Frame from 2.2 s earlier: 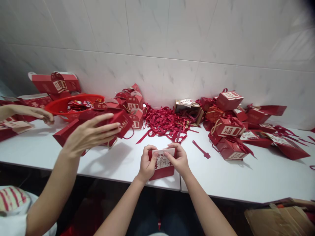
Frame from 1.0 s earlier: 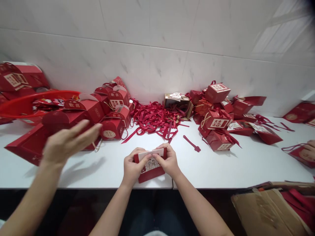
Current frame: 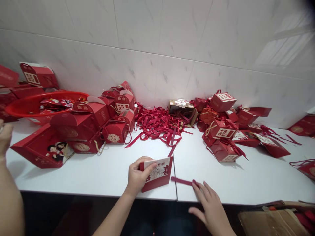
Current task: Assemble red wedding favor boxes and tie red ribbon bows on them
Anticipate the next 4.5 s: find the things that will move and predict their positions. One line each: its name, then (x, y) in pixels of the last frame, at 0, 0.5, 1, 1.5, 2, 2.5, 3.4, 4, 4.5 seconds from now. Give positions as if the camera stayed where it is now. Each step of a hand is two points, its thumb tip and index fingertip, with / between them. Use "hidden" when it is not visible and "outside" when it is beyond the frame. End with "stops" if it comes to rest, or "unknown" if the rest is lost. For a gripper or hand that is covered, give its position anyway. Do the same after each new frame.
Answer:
red favor pouch with white printed flap: (157, 174) (159, 174) (158, 173) (158, 174) (158, 173) (159, 179) (168, 232) (158, 188) (159, 189)
short dark red handle strap: (184, 182) (179, 204) (184, 175) (173, 178) (176, 178) (177, 230) (187, 234) (161, 222) (145, 209)
left hand: (155, 163)/(155, 165) (156, 162)/(155, 165) (157, 163)/(155, 165) (156, 163)/(156, 164) (156, 163)/(155, 165) (157, 170)/(156, 171) outside (157, 175)/(157, 175) (158, 179)/(159, 177)
right hand: (191, 201)/(192, 182) (195, 194)/(191, 190) (175, 187)/(175, 182) (168, 187)/(166, 185) (175, 188)/(171, 184) (182, 200)/(175, 202) (176, 209)/(176, 215) (172, 189)/(174, 192) (163, 182)/(162, 182)

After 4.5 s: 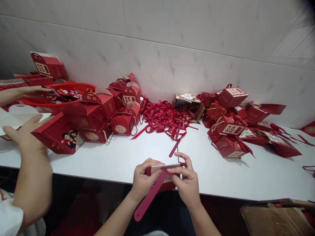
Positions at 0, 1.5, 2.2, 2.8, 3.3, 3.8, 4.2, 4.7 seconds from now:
red favor pouch with white printed flap: (165, 178) (167, 181) (167, 182) (163, 184) (162, 182) (165, 186) (165, 186) (187, 157)
short dark red handle strap: (151, 195) (155, 174) (152, 186) (153, 203) (154, 197) (160, 191) (162, 183) (200, 139)
left hand: (163, 169)/(164, 167) (144, 167)/(152, 156) (160, 183)/(165, 179) (155, 203)/(162, 196) (158, 192)/(160, 190) (159, 186)/(156, 177) (161, 180)/(154, 172) (153, 169)/(146, 152)
right hand: (168, 172)/(167, 172) (167, 191)/(177, 192) (165, 191)/(173, 195) (162, 193)/(165, 196) (162, 188)/(164, 192) (163, 189)/(163, 187) (166, 182)/(167, 183) (211, 147)/(208, 151)

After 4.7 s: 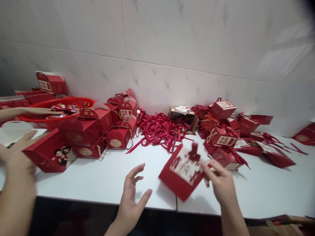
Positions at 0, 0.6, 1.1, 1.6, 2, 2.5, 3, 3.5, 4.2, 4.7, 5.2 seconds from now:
red favor pouch with white printed flap: (184, 172) (242, 123) stops
short dark red handle strap: (194, 153) (233, 80) hidden hidden hidden hidden hidden hidden hidden hidden hidden
shiny red favor box with cord handle: (79, 132) (79, 132) (79, 132) (83, 134) (141, 171) (141, 171) (141, 171) (142, 172) (150, 175) (147, 175) (147, 174)
red satin ribbon: hidden hidden hidden hidden (178, 146) (185, 144) (198, 163) (225, 201) (178, 197) (194, 194) (171, 165)
left hand: (148, 187)/(141, 168) (136, 171)/(128, 157) (93, 150)/(63, 147) (94, 139)/(57, 127) (138, 184)/(129, 161) (138, 183)/(130, 160) (138, 181)/(130, 158) (136, 175)/(137, 156) (149, 167)/(155, 163) (145, 161)/(148, 162) (137, 167)/(136, 165)
right hand: (205, 162)/(202, 166) (200, 153)/(198, 146) (177, 183)/(174, 178) (179, 181)/(175, 177) (181, 150)/(178, 147) (192, 144)/(190, 143) (214, 156)/(219, 152) (228, 148)/(229, 146) (158, 162)/(161, 169) (152, 162)/(149, 160) (188, 162)/(189, 158)

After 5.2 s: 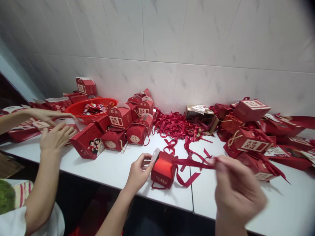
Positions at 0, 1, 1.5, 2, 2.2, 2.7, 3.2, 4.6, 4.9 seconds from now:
red satin ribbon: (191, 163) (158, 159) (168, 162) (168, 161) (168, 162) (168, 161) (170, 159) (170, 146) (169, 165)
left hand: (154, 162)/(153, 160) (150, 160)/(150, 163) (150, 166)/(151, 174) unknown
right hand: (210, 163)/(212, 159) (168, 159)/(167, 159) (185, 176)/(185, 189) (194, 162)/(196, 158) (196, 163)/(196, 163) (201, 165)/(203, 164) (211, 141)/(205, 139) (184, 151)/(176, 145) (210, 168)/(208, 170)

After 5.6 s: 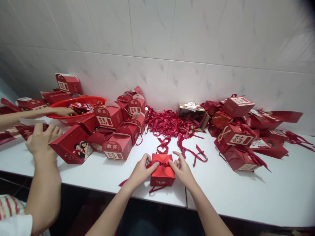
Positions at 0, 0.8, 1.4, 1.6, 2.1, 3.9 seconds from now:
shiny red favor box with cord handle: (162, 170) (164, 192) (163, 191) (163, 186) (161, 190) (256, 111)
red satin ribbon: (163, 164) (165, 172) (163, 175) (163, 177) (166, 177) (278, 111)
left hand: (157, 161)/(151, 164) (159, 175)/(167, 174) (160, 177)/(165, 179) (152, 177)/(156, 178) (157, 176)/(153, 181) (120, 157)/(111, 148)
right hand: (172, 161)/(173, 154) (164, 174)/(162, 179) (168, 180)/(167, 181) (175, 178)/(178, 180) (179, 176)/(181, 179) (217, 141)/(228, 128)

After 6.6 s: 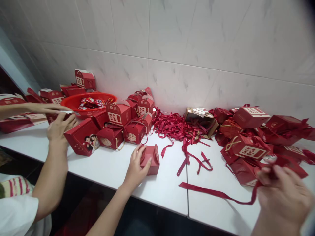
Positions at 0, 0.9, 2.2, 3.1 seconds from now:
pale red favor box with printed flaps: (150, 160) (160, 176) (156, 180) (161, 182)
red satin ribbon: hidden (212, 196) (186, 187) (159, 173)
left hand: (149, 158)/(147, 146) (160, 171)/(165, 170) (149, 163)/(151, 158) (152, 170)/(154, 161)

